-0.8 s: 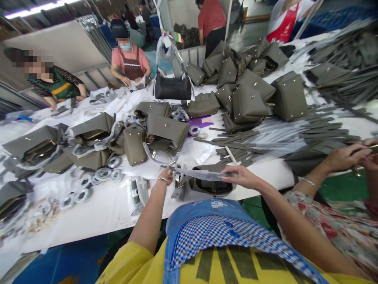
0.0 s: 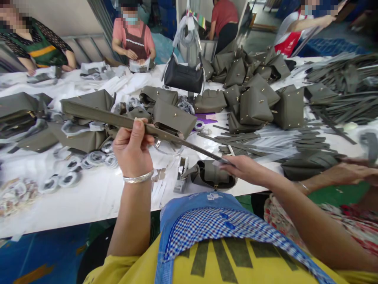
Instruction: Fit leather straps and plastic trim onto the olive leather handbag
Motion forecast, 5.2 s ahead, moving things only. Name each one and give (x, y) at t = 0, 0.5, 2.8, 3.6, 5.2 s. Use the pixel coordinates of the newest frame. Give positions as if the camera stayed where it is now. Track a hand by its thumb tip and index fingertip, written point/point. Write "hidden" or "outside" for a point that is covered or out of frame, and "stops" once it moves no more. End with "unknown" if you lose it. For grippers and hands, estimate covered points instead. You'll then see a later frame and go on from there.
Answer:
olive leather strap with plastic wrap: (152, 131) (194, 119) (204, 170) stops
left hand: (147, 123)/(151, 125) (193, 162)/(194, 151) unknown
right hand: (222, 167)/(223, 169) (215, 152)/(207, 146) (199, 171)/(199, 171) stops

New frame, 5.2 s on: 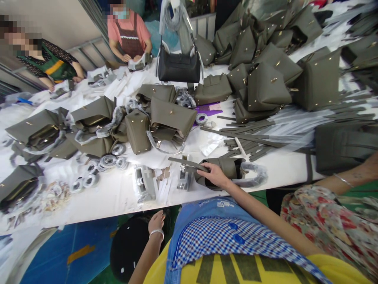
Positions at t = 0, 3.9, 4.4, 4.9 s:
olive leather strap with plastic wrap: (202, 168) hidden hidden (237, 165)
right hand: (199, 171)/(199, 171) outside unknown

